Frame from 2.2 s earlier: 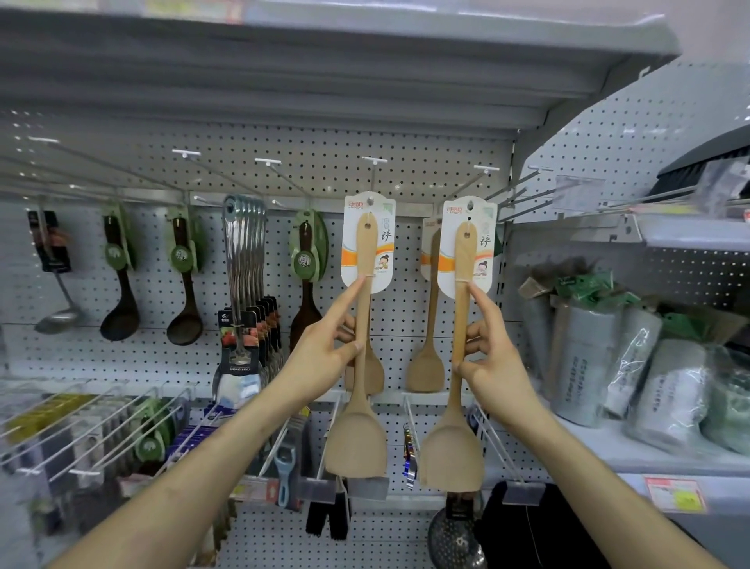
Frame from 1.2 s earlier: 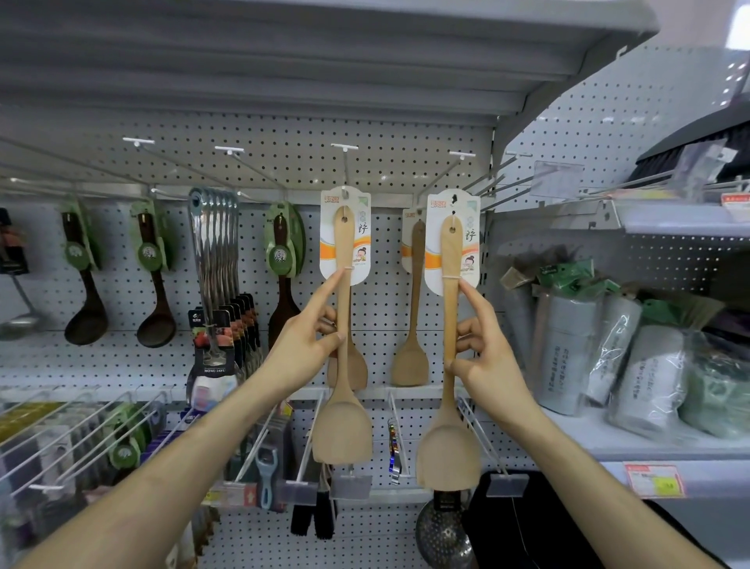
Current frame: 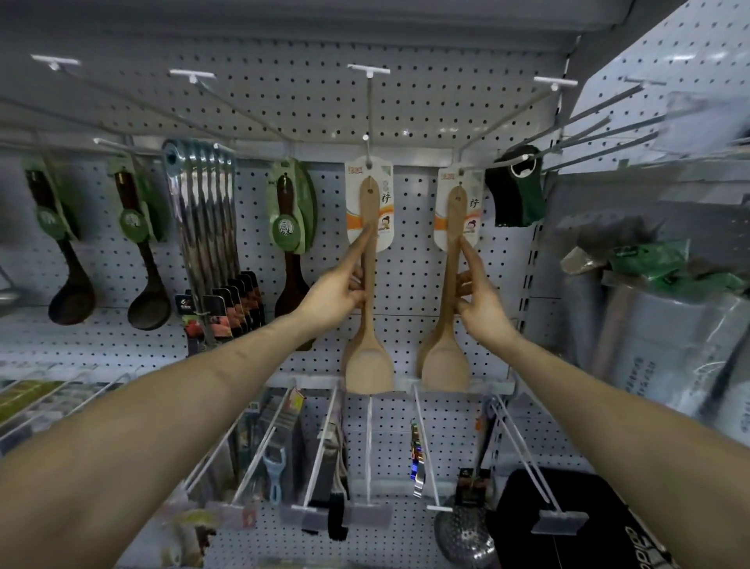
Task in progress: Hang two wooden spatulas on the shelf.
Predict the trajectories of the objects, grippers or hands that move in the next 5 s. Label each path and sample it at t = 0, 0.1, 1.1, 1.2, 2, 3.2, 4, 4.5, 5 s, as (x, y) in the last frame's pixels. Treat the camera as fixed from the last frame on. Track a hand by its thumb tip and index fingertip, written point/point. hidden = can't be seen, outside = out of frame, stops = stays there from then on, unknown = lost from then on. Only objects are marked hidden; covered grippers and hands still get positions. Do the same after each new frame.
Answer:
wooden spatula with white card: (368, 282) (367, 279) (359, 304) stops
left hand: (365, 291)/(372, 224) (361, 289)/(369, 223) outside outside unknown
right hand: (457, 296)/(463, 239) (455, 301)/(464, 243) outside outside unknown

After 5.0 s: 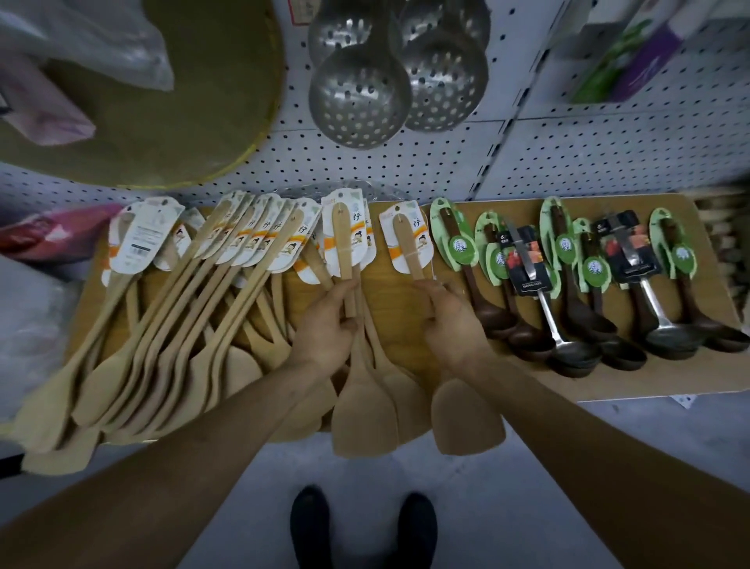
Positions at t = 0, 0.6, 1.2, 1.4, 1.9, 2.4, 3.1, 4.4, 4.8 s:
wooden spatula with white card: (353, 323) (456, 419) hidden hidden hidden hidden hidden hidden hidden
wooden spatula with white card: (430, 323) (588, 457) hidden hidden hidden hidden hidden hidden hidden
left hand: (352, 318)/(357, 280) (446, 398)/(492, 350) unknown
right hand: (441, 324)/(418, 279) (574, 441)/(581, 379) unknown

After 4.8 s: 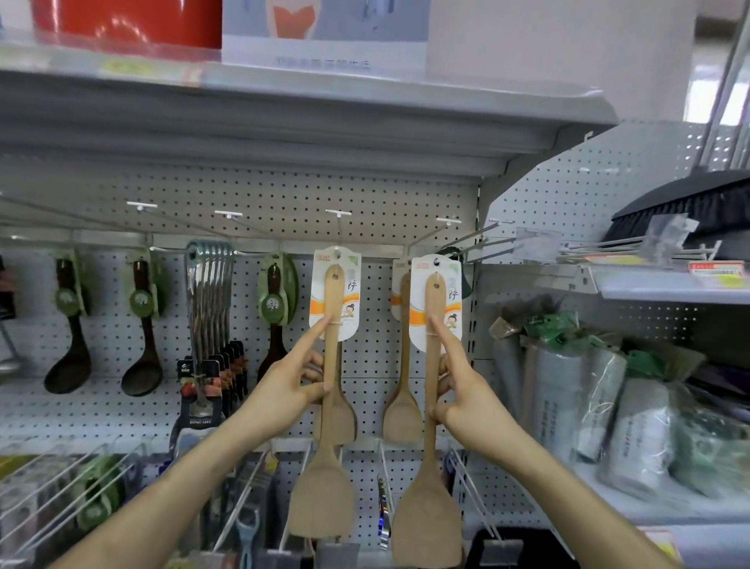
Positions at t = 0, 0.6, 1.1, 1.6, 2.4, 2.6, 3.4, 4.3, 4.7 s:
wooden spatula with white card: (328, 394) (332, 354) (338, 345) (335, 354) stops
wooden spatula with white card: (431, 413) (405, 361) (402, 348) (402, 357) stops
left hand: (331, 380)/(333, 311) (330, 352)/(338, 299) (334, 359)/(334, 309) (267, 459)/(255, 403) unknown
right hand: (437, 401)/(430, 313) (413, 353)/(414, 296) (411, 355)/(407, 305) (340, 433)/(322, 394) unknown

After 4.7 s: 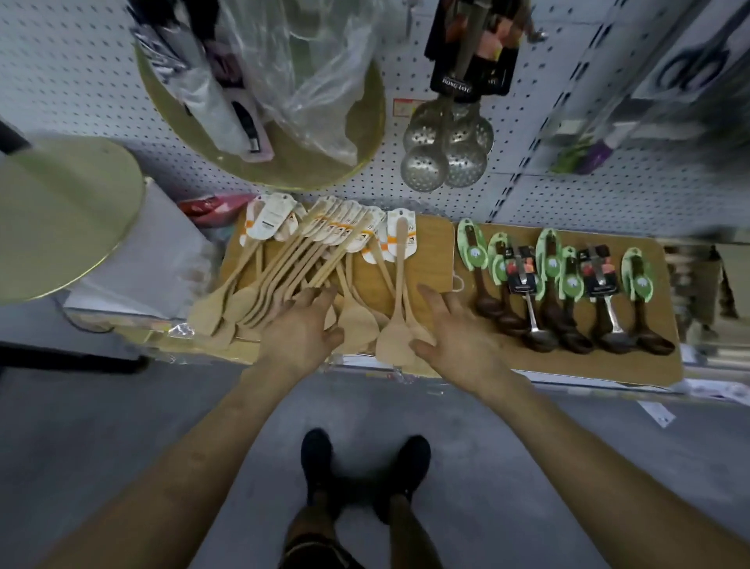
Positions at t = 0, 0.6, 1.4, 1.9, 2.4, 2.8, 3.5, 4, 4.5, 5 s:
wooden spatula with white card: (316, 282) (324, 273) (342, 279) (346, 315) (411, 347) (625, 429) outside outside outside hidden
wooden spatula with white card: (398, 291) (398, 291) (410, 292) (417, 344) (490, 405) (717, 518) outside outside hidden hidden
left hand: (341, 330)/(333, 283) (322, 279)/(326, 260) (342, 277)/(355, 252) (345, 318)/(369, 279) (408, 358)/(455, 308) (625, 439)/(718, 409) outside outside unknown
right hand: (412, 342)/(423, 283) (398, 307)/(407, 285) (411, 290)/(414, 274) (415, 343)/(416, 308) (480, 407)/(516, 368) (707, 512)/outside outside outside unknown

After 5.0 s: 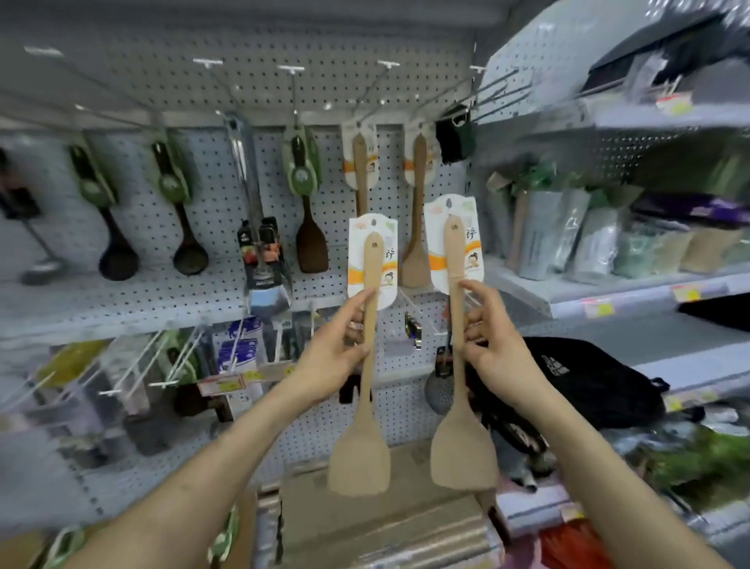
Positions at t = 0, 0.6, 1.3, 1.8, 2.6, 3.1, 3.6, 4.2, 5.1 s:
wooden spatula with white card: (368, 358) (378, 258) (374, 242) (372, 241) (359, 225) (363, 230) (363, 230) hidden hidden
wooden spatula with white card: (458, 346) (453, 256) (473, 237) (476, 229) (431, 209) (431, 198) hidden hidden hidden
left hand: (367, 346)/(378, 288) (378, 245)/(387, 181) (380, 223)/(391, 164) (379, 222)/(389, 166) (363, 211)/(369, 165) (361, 271)/(349, 225) (241, 436)/(196, 419) outside unknown
right hand: (466, 348)/(457, 285) (454, 259)/(450, 197) (465, 245)/(467, 185) (471, 235)/(475, 179) (428, 210)/(432, 164) (406, 257)/(400, 223) (277, 423)/(245, 380) outside outside

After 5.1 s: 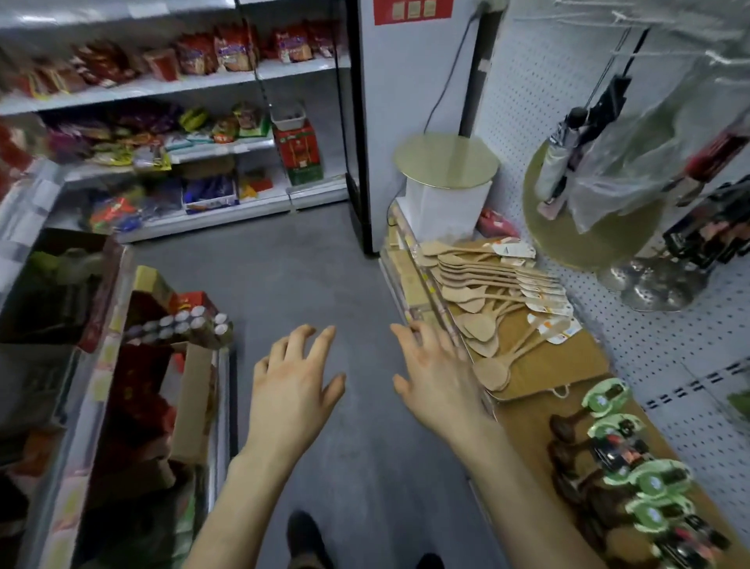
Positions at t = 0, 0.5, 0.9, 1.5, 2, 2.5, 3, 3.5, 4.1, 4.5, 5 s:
wooden spatula with white card: (502, 298) (502, 298) (502, 298) (502, 298) (496, 296) (500, 302) (499, 306) (507, 331) outside hidden hidden
wooden spatula with white card: (524, 350) (524, 350) (524, 350) (524, 350) (523, 352) (525, 360) (509, 355) (501, 387) outside hidden hidden
left hand: (344, 377)/(328, 329) (383, 289)/(393, 258) (432, 284)/(448, 264) (474, 293)/(487, 288) (494, 295)/(515, 295) (501, 302)/(525, 300) (496, 309)/(527, 308) (501, 338)/(547, 339) outside unknown
right hand: (399, 372)/(397, 321) (424, 318)/(448, 283) (466, 327)/(495, 310) (494, 342)/(513, 338) (527, 347)/(541, 342) (537, 353)/(548, 337) (518, 355)/(540, 337) (510, 394)/(548, 382) outside unknown

